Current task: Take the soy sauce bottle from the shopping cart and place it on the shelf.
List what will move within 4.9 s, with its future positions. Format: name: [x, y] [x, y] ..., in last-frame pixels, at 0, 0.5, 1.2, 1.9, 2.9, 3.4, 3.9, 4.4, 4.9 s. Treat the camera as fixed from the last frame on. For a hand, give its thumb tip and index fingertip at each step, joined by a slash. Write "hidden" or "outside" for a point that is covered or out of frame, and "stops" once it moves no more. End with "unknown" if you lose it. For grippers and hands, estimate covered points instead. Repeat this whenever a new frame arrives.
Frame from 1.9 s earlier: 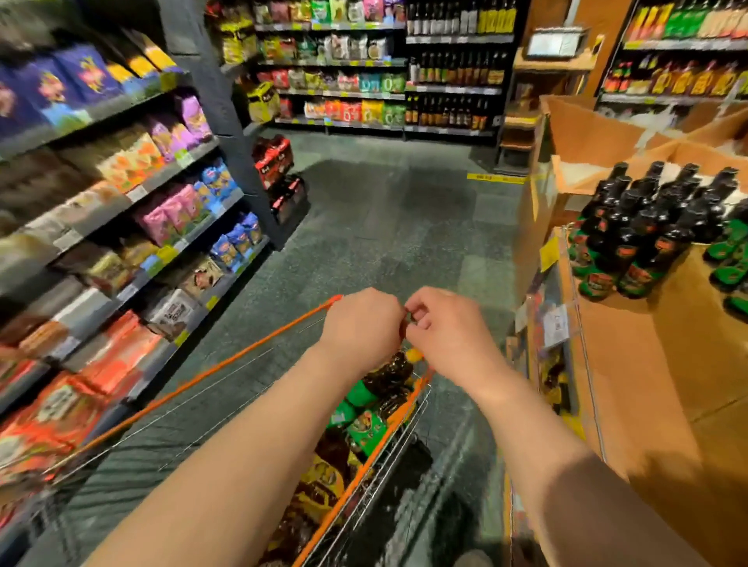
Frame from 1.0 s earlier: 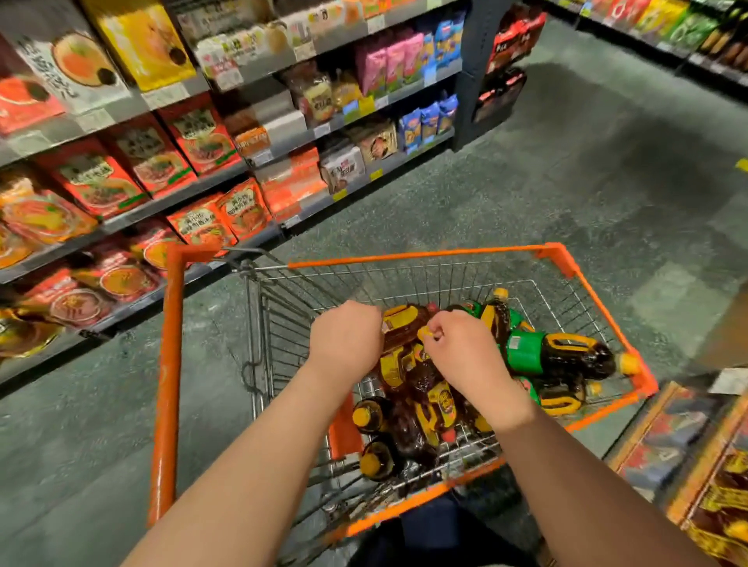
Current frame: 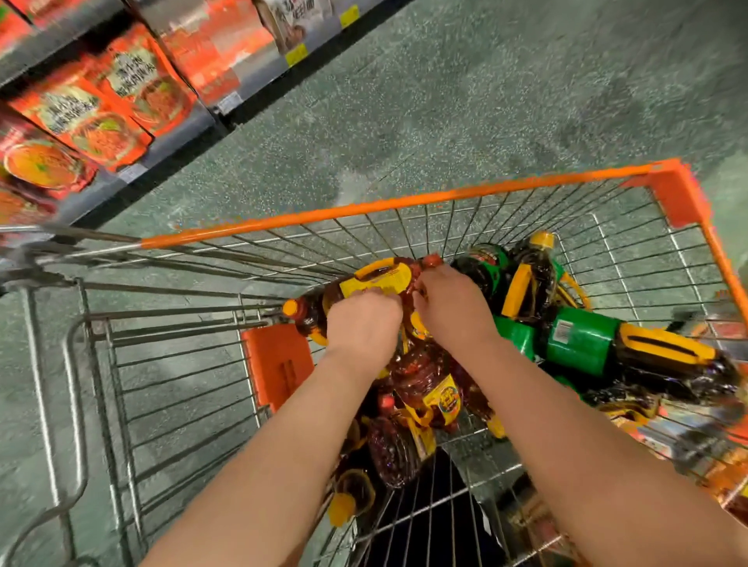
amber bottle with red cap and yellow label: [376, 284] [376, 284] [369, 292] [365, 290] outside hidden hidden hidden hidden
left hand: [376, 316]/[383, 300] [386, 290]/[390, 270] [389, 304]/[401, 268] [368, 313]/[374, 272] [527, 504]/[567, 445] unknown
right hand: [417, 291]/[422, 286] [427, 267]/[436, 265] [417, 265]/[429, 255] [404, 285]/[415, 264] outside/[566, 501] unknown

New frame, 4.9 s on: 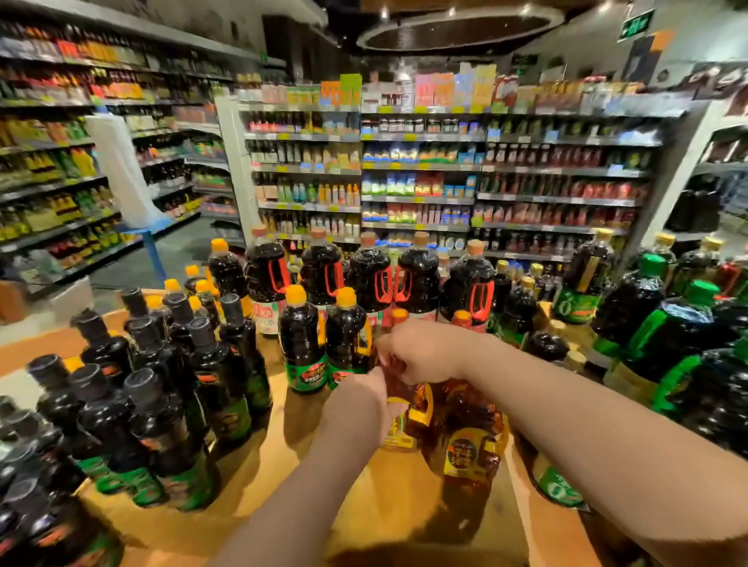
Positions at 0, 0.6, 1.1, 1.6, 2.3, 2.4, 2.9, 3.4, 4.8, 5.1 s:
amber bottle with red cap and yellow label: [403, 407] [403, 388] [399, 388] [396, 371] stops
left hand: [405, 398]/[378, 379] [399, 373]/[377, 365] [389, 374]/[369, 360] [355, 449]/[355, 460] unknown
right hand: [406, 369]/[390, 356] [403, 347]/[388, 332] [393, 343]/[378, 329] [382, 447]/[371, 444] outside unknown

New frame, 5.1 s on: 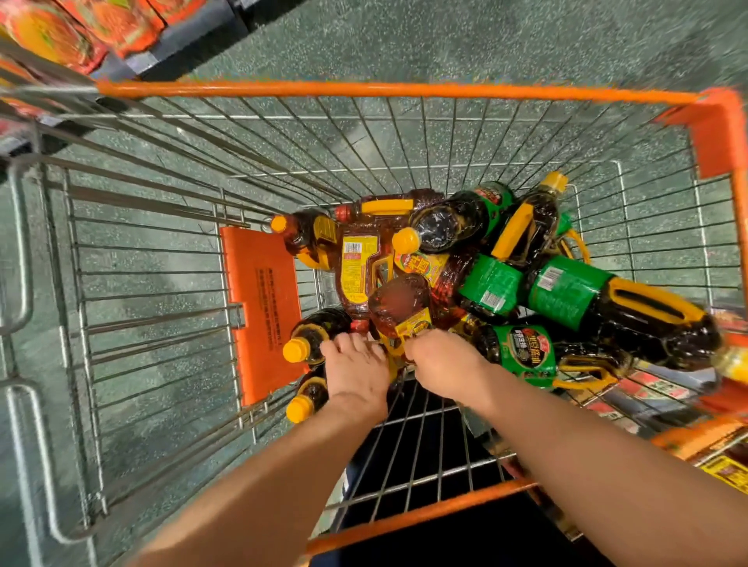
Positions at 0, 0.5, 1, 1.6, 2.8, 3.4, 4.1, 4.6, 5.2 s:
amber bottle with red cap and yellow label: [392, 365] [388, 358] [457, 394] hidden hidden hidden hidden hidden hidden
left hand: [373, 390]/[364, 344] [384, 413]/[346, 312] [424, 502]/[382, 306] unknown
right hand: [427, 355]/[418, 356] [420, 317]/[423, 328] [526, 253]/[530, 290] unknown

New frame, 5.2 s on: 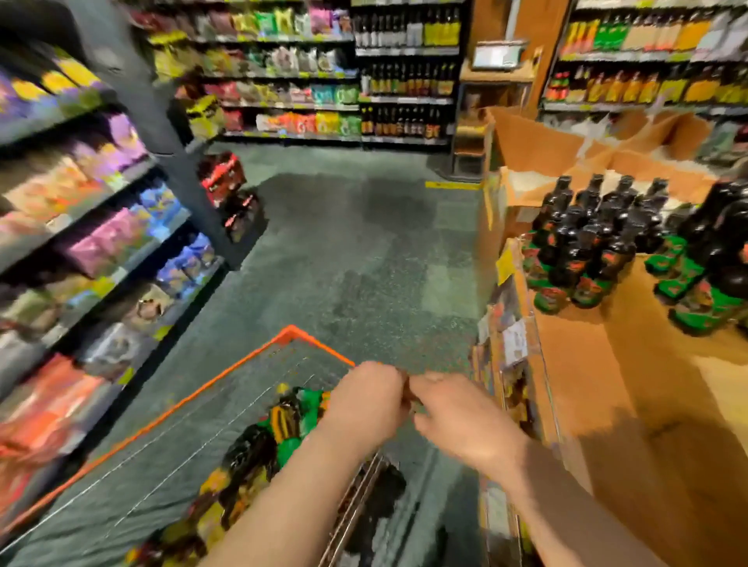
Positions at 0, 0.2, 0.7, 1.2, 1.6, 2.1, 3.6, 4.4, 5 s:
amber bottle with red cap and yellow label: hidden [279, 554] [279, 554] [279, 554] [279, 554] [282, 557] [230, 528] [397, 483] [645, 491]
left hand: [400, 394]/[392, 389] [277, 468]/[273, 455] outside outside/[200, 562] [237, 561]/[239, 549] [248, 557]/[243, 546] [224, 511]/[225, 504] [361, 414]/[344, 409] outside/[732, 390]
right hand: [417, 407]/[412, 398] [312, 476]/[305, 466] [218, 548]/[207, 546] [234, 534]/[229, 541] [250, 537]/[247, 539] [251, 543]/[242, 535] [235, 543]/[242, 506] [409, 464]/[411, 462] outside/[733, 470]

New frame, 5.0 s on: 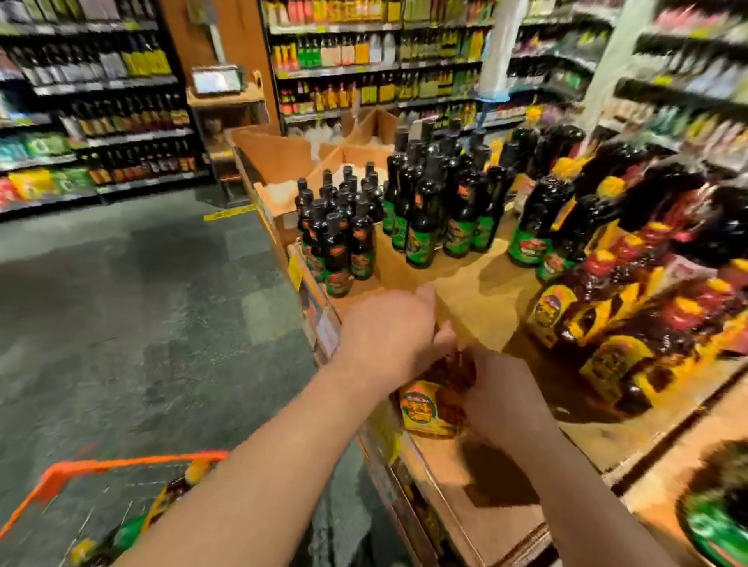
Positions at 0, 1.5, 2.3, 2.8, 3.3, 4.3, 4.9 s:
amber bottle with red cap and yellow label: [432, 395] [610, 389] stops
left hand: [455, 317]/[421, 300] [704, 350]/[669, 323] [633, 328]/[620, 276] [297, 364]/[292, 351] outside outside outside
right hand: [464, 369]/[451, 351] [665, 393]/[665, 387] [631, 371]/[644, 366] [323, 380]/[324, 365] outside outside outside

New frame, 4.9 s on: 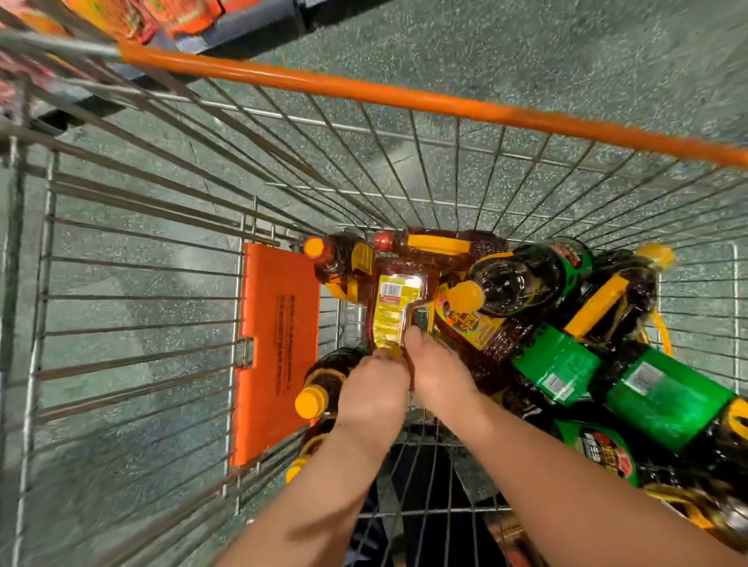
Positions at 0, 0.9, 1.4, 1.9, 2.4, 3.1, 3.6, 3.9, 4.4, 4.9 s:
left hand: [381, 377]/[393, 362] [396, 545]/[428, 462] unknown
right hand: [412, 356]/[409, 346] [421, 538]/[451, 415] unknown

